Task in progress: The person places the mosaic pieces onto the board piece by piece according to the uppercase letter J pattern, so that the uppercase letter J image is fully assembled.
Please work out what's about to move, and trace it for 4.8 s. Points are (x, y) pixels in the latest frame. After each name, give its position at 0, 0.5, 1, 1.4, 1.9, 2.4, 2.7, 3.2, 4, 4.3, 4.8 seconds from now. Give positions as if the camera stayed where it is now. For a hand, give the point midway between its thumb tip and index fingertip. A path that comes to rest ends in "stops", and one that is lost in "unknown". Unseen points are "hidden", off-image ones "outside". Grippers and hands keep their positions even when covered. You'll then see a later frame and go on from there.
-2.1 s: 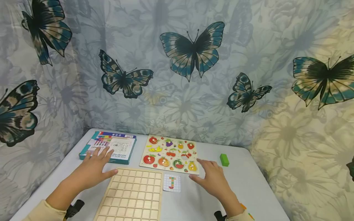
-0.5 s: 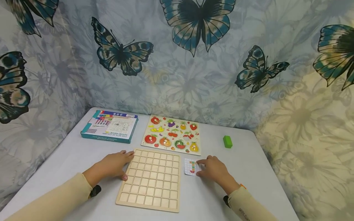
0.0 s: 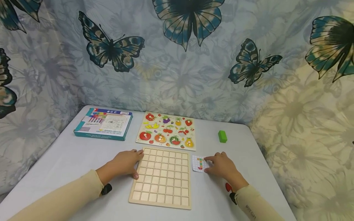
orange square tile: (237, 183) (237, 183) (237, 183) (236, 181) (236, 178) (232, 174) (190, 160) (162, 158) stops
right hand: (210, 167) (210, 166) (236, 165) (242, 181) (242, 180) (238, 176) (198, 163) (168, 160) (218, 157) (238, 175) (250, 192)

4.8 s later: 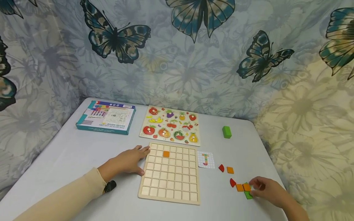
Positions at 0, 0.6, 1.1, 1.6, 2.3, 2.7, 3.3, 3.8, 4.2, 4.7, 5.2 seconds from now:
orange square tile: (247, 187) (240, 181) (235, 175) (186, 157) (179, 156) stops
green square tile: hidden hidden (243, 183) (243, 183) (243, 183) (243, 183) (243, 183) (239, 180) (239, 178) (234, 170) (181, 155)
right hand: (255, 190) (247, 184) (242, 177) (194, 159) (185, 158) (191, 155) (246, 177) (246, 182) (247, 181) (241, 174) (190, 158)

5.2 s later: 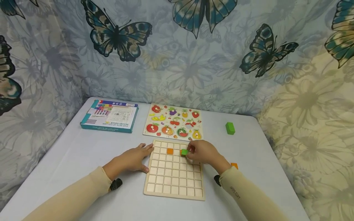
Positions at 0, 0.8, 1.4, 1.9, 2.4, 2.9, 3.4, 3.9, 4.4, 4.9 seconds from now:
green square tile: (184, 152) (177, 152) stops
orange square tile: (235, 165) (235, 165) (235, 165) (234, 165) (234, 164) (195, 157) (176, 158) stops
right hand: (194, 155) (182, 154) (231, 161) (243, 169) (243, 167) (204, 160) (185, 160) (183, 160) (226, 166) (255, 189)

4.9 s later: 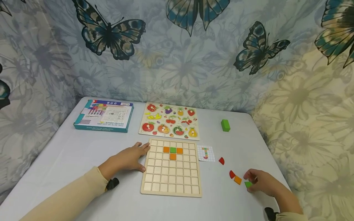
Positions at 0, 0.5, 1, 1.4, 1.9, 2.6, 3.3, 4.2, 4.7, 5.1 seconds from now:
green square tile: (248, 184) (245, 179) (235, 170) (182, 161) (173, 163) stops
orange square tile: (238, 180) (238, 180) (238, 180) (238, 180) (238, 180) (237, 180) (236, 179) (234, 176) (181, 167) (173, 170)
right hand: (251, 186) (252, 182) (242, 174) (191, 164) (179, 164) (207, 164) (245, 183) (241, 180) (190, 170) (181, 173)

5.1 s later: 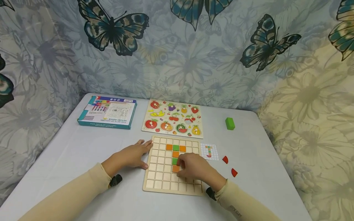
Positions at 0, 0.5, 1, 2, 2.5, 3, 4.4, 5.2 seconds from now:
red quarter-circle tile: (234, 173) (234, 173) (232, 171) (227, 169) (227, 169) (198, 175) (174, 176) (174, 177)
right hand: (184, 171) (183, 171) (230, 167) (232, 174) (233, 173) (203, 178) (182, 179) (231, 163)

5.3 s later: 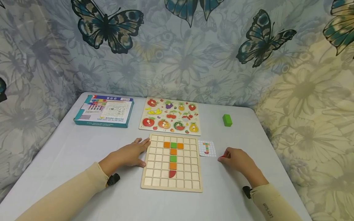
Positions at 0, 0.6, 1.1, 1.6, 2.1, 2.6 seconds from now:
red quarter-circle tile: (224, 157) (222, 159) (194, 164) (165, 176) (165, 173) (165, 172)
right hand: (228, 161) (229, 163) (201, 167) (172, 179) (171, 176) (171, 177)

